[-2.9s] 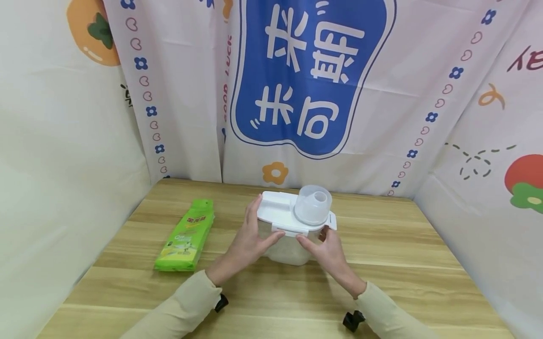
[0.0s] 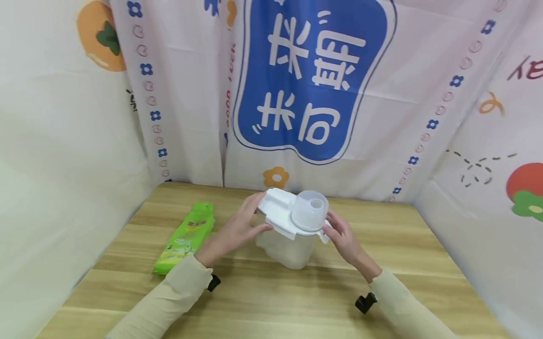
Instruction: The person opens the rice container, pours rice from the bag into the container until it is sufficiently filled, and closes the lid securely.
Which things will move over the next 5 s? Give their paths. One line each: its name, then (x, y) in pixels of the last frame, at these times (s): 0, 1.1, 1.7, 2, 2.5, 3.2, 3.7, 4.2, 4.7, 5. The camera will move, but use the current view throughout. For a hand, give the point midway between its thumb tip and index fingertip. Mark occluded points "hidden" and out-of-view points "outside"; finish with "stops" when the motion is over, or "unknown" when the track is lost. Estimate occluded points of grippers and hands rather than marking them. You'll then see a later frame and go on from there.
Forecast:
left hand: (264, 210) (277, 238) (280, 239) (276, 234) stops
right hand: (313, 216) (307, 228) (303, 230) (298, 232) stops

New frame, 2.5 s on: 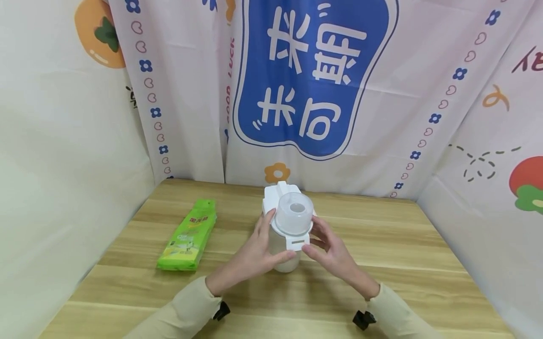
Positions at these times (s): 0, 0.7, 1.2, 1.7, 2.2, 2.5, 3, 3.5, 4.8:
left hand: (279, 229) (278, 228) (278, 228) (278, 229) (277, 229) (277, 229) (279, 227) (278, 224) (277, 215)
right hand: (298, 231) (298, 228) (297, 228) (298, 228) (298, 228) (297, 228) (296, 228) (295, 232) (301, 207)

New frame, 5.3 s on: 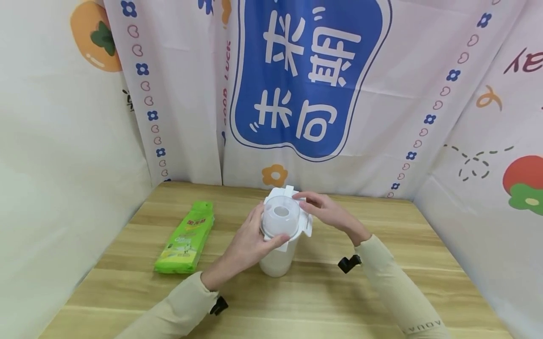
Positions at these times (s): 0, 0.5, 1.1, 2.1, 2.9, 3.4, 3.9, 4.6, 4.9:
left hand: (274, 218) (270, 219) (264, 215) (252, 215) (259, 220) stops
right hand: (289, 202) (292, 206) (295, 216) (294, 215) (299, 227) stops

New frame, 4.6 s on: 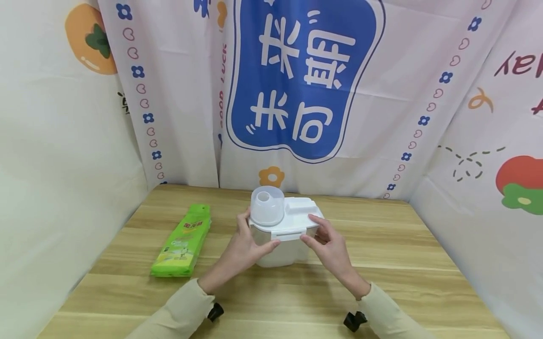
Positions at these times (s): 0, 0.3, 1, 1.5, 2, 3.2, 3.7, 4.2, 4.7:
left hand: (259, 223) (259, 224) (260, 224) (260, 226) (260, 226) (255, 218) (254, 216) (253, 211) (252, 205)
right hand: (298, 227) (298, 227) (298, 227) (298, 227) (297, 228) (307, 227) (312, 217) (304, 207) (306, 210)

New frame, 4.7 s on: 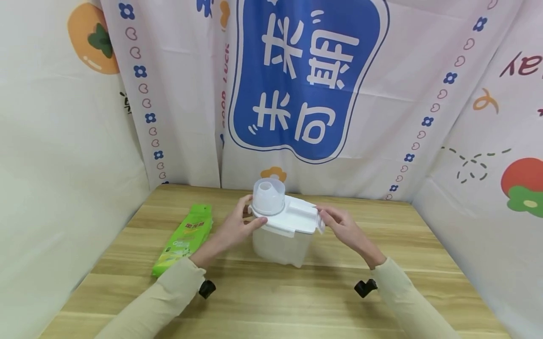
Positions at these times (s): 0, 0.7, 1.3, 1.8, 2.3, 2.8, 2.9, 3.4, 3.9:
left hand: (254, 205) (250, 198) (260, 210) (278, 227) (280, 229) (280, 229) (280, 229) (280, 228) (284, 224)
right hand: (309, 211) (303, 226) (301, 228) (300, 229) (300, 228) (300, 228) (300, 228) (301, 225) (304, 221)

